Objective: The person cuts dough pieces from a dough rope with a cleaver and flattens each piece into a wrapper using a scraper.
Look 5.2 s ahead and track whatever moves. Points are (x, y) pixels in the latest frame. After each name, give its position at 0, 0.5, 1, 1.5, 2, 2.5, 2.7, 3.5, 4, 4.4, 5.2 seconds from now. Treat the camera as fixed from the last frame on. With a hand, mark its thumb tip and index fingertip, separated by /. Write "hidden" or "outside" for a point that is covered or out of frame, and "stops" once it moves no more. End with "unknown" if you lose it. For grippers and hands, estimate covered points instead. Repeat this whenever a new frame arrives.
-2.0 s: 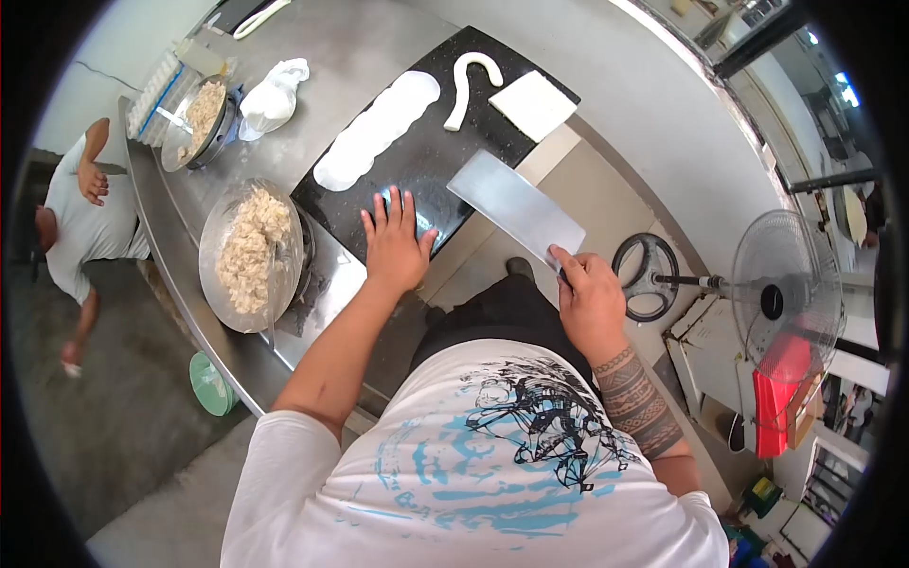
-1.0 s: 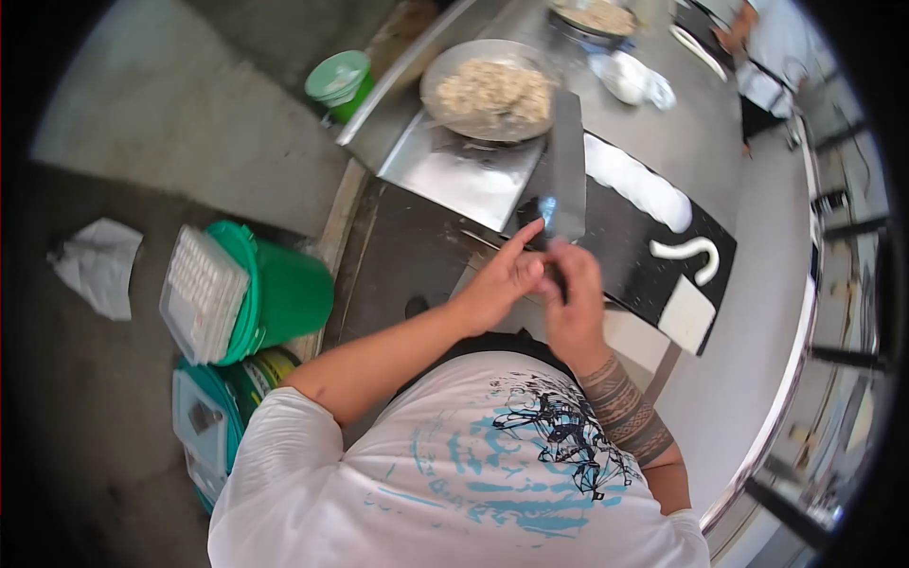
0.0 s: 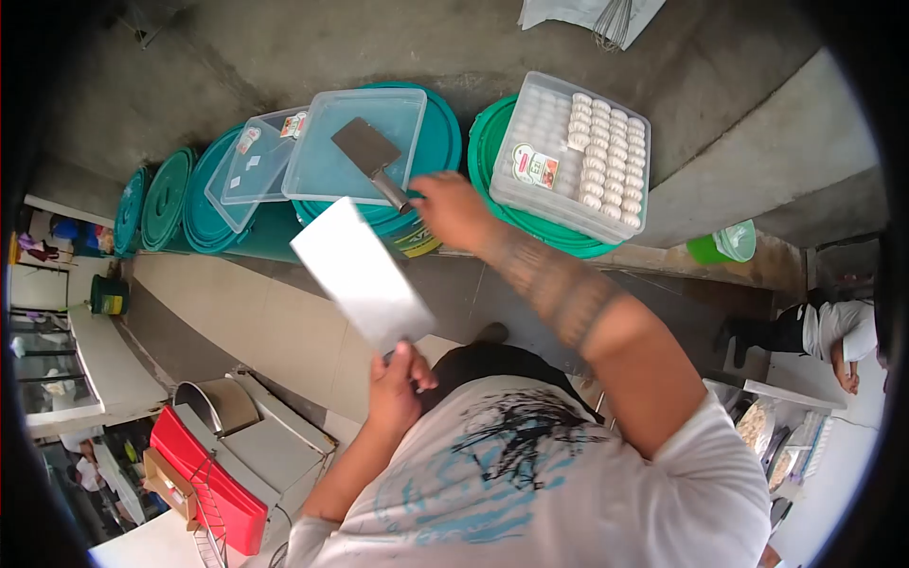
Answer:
cleaver with black handle: (366, 284) (326, 281) (578, 308) (627, 394) (612, 413) (599, 392) (598, 375) (593, 341) (598, 343) (620, 372) (614, 383)
cleaver with steel handle: (369, 152) (360, 138) (589, 367) (670, 407) (659, 424) (639, 427) (612, 428) (633, 377) (671, 400) (611, 413) (630, 387)
left hand: (402, 343)/(408, 349) (338, 324)/(344, 330) (540, 366)/(533, 357) (594, 427)/(591, 420) (581, 446)/(579, 433) (569, 427)/(566, 413) (563, 410)/(561, 396) (557, 371)/(555, 360) (562, 367)/(568, 360) (574, 400)/(576, 410) (573, 420)/(570, 426)
right hand: (418, 203)/(416, 192) (399, 203)/(391, 161) (599, 426)/(610, 388) (647, 457)/(662, 432) (642, 466)/(649, 440) (621, 475)/(633, 450) (608, 476)/(621, 449) (612, 439)/(624, 418) (641, 435)/(639, 429) (597, 460)/(606, 432) (609, 443)/(624, 419)

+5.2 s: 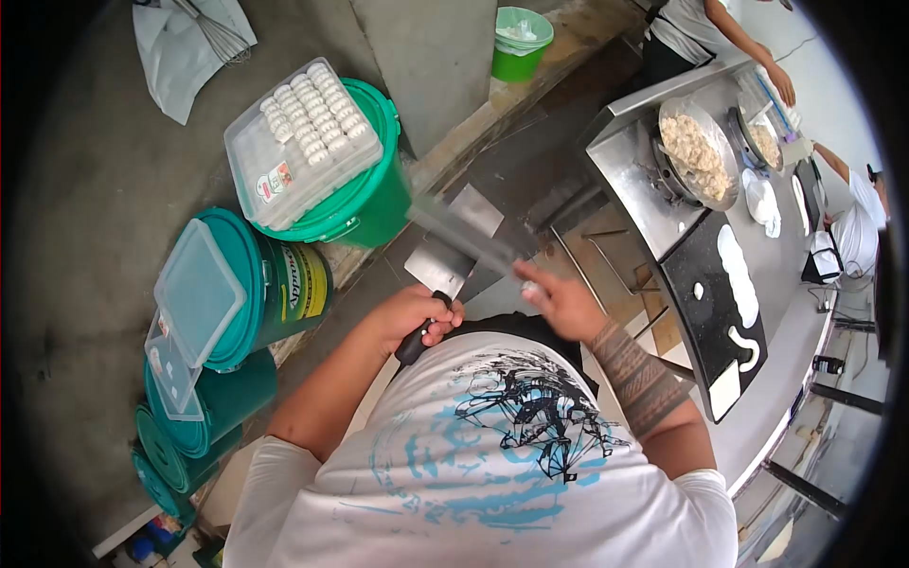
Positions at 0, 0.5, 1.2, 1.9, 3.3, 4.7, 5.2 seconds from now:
cleaver with black handle: (449, 250) (433, 253) (441, 231) (361, 291) (417, 248) (323, 355) (325, 414)
cleaver with steel handle: (466, 237) (493, 223) (455, 237) (456, 258) (449, 246) (214, 289) (204, 285)
left hand: (450, 313)/(454, 320) (424, 321)/(449, 290) (416, 301)/(424, 302) (400, 267)/(406, 258) (395, 303)/(422, 293) (333, 394)/(331, 376) (332, 385)/(335, 379)
right hand: (525, 293)/(520, 260) (530, 283)/(530, 256) (504, 300)/(506, 273) (518, 319)/(525, 287) (492, 315)/(500, 284) (242, 305)/(222, 288) (295, 371)/(291, 363)

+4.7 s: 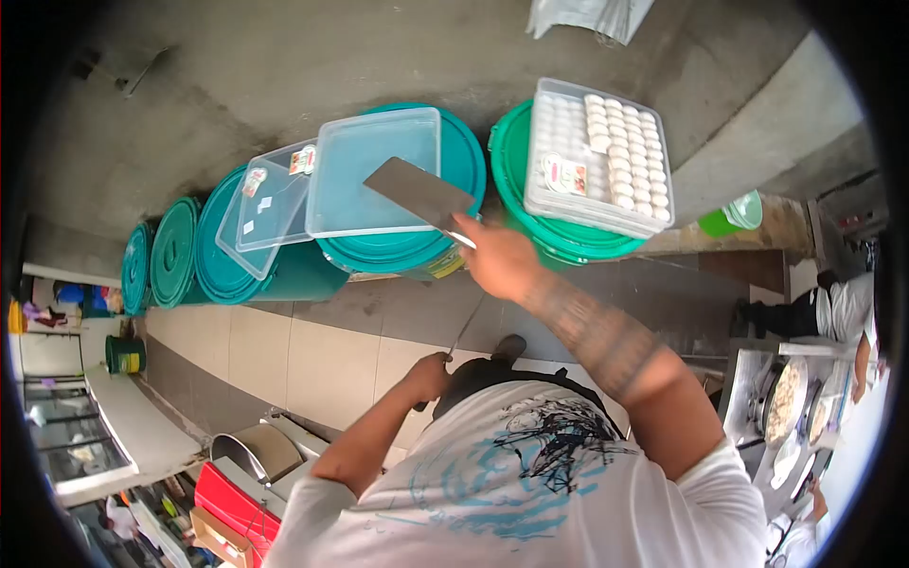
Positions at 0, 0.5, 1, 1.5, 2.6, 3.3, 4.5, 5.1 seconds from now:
cleaver with black handle: (460, 338) (435, 395) (616, 398) (651, 491) (735, 533) (663, 534) (666, 566) (699, 496)
cleaver with steel handle: (423, 196) (398, 176) (398, 176) hidden hidden hidden hidden hidden
left hand: (446, 379)/(448, 358) (468, 380)/(467, 373) (579, 391)/(569, 387) (641, 488)/(642, 482) (725, 528)/(718, 531) (721, 497)/(721, 498) (686, 518)/(694, 530) (699, 502)/(702, 519)
right hand: (470, 252)/(461, 216) (464, 350)/(459, 338) (661, 429)/(662, 428) outside (721, 518)/(717, 515) (655, 524)/(651, 525) (661, 563)/(655, 556) (686, 500)/(683, 502)

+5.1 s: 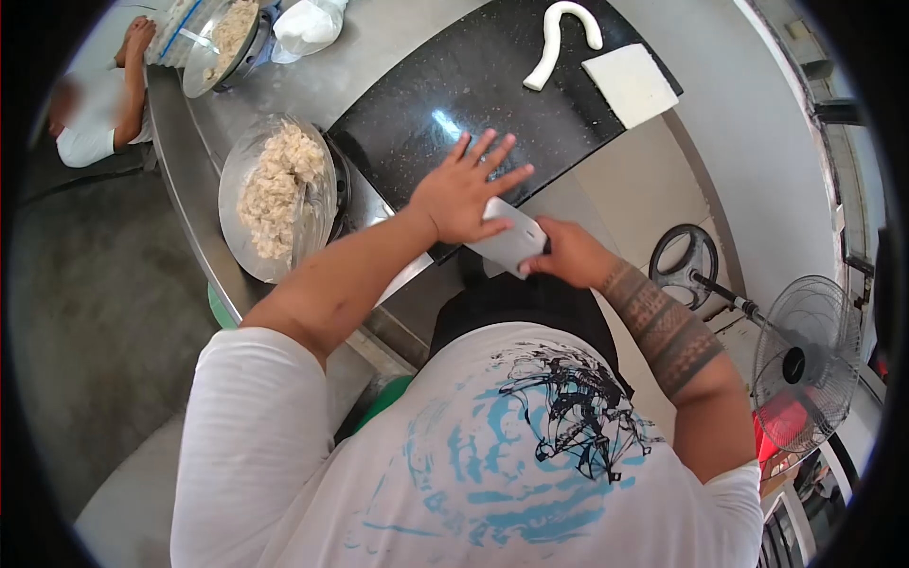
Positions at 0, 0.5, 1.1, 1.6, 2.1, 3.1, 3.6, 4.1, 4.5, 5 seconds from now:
cleaver with black handle: (503, 236) (511, 175) (521, 170) (529, 161) (548, 172) (570, 200) (483, 229) (607, 89) (559, 58) (635, 126)
white dough piece: hidden (462, 199) (462, 199) (462, 199) (462, 199) (460, 191) (402, 140) (379, 102) stops
white dough piece: hidden hidden hidden hidden hidden hidden hidden hidden (551, 64) (470, 169)
left hand: (510, 222)/(530, 167) (515, 160)/(533, 106) (523, 160)/(548, 103) (534, 152)/(568, 102) (560, 158)/(598, 111) (464, 171)/(463, 158) (369, 124)/(376, 95) (520, 92)/(495, 68) (537, 84)/(526, 69) (468, 174)/(463, 160)
right hand: (526, 271)/(530, 238) (534, 213)/(548, 181) (530, 213)/(552, 187) (540, 204)/(562, 177) (556, 215)/(581, 192) (586, 255)/(607, 240) (505, 275)/(526, 265) (630, 152)/(637, 140) (626, 104)/(622, 96) (640, 161)/(630, 168)

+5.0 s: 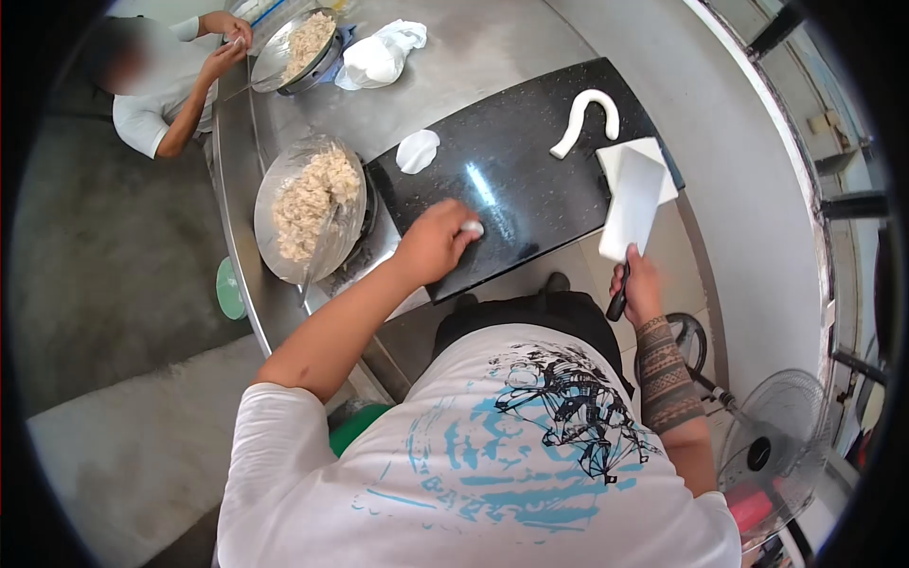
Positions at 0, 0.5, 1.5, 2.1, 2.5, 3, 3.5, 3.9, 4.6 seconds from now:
cleaver with black handle: (632, 213) (548, 330) (507, 296) (513, 286) (497, 289) (496, 289) (537, 274) (508, 247) (512, 273)
white dough piece: (472, 229) hidden hidden (458, 251) (458, 251) (458, 251) (458, 251) (445, 256) (405, 132)
left hand: (474, 232)/(473, 219) (494, 276)/(499, 230) (514, 284)/(545, 245) (523, 277)/(563, 244) (512, 280)/(554, 243) (508, 281)/(553, 249) (528, 211)/(525, 197) (475, 228)/(482, 216) (415, 111)/(419, 96)
right hand: (631, 245)/(621, 251) (538, 364)/(539, 369) (517, 328)/(527, 309) (512, 315)/(534, 297) (501, 314)/(519, 297) (497, 324)/(520, 299) (538, 318)/(556, 304) (508, 292)/(527, 289) (522, 317)/(537, 309)

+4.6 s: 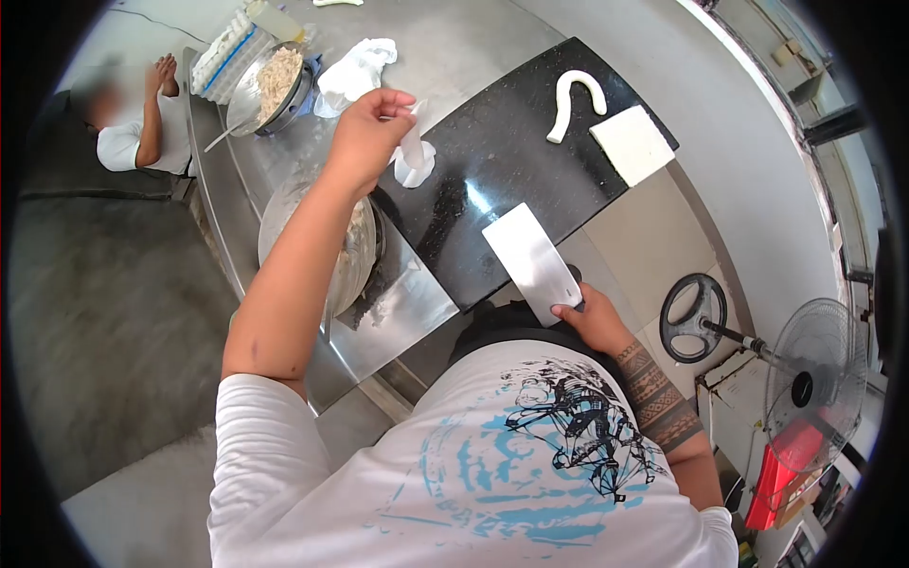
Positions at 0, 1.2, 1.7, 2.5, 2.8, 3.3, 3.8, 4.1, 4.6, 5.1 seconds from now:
cleaver with black handle: (535, 267) (581, 97) (594, 253) (593, 272) (512, 284) (536, 226) (543, 232) (543, 276) (539, 282) (545, 294)
white dough piece: (411, 139) (432, 157) stops
white dough piece: hidden (531, 124) (480, 260) hidden hidden (488, 253) stops
left hand: (411, 119)/(412, 104) (529, 135)/(522, 122) (477, 263)/(482, 255) (548, 240)/(539, 174) (522, 273)/(549, 226) (544, 215)/(569, 171) (548, 228)/(580, 184) (551, 266)/(590, 224) (547, 265)/(588, 227) (527, 233)/(505, 234)
right hand: (555, 308)/(567, 297) (624, 137)/(626, 129) (593, 287)/(590, 295) (596, 318)/(605, 312) (530, 314)/(534, 293) (550, 259)/(559, 239) (552, 274)/(566, 253) (548, 305)/(559, 285) (543, 313)/(559, 290) (562, 337)/(573, 319)

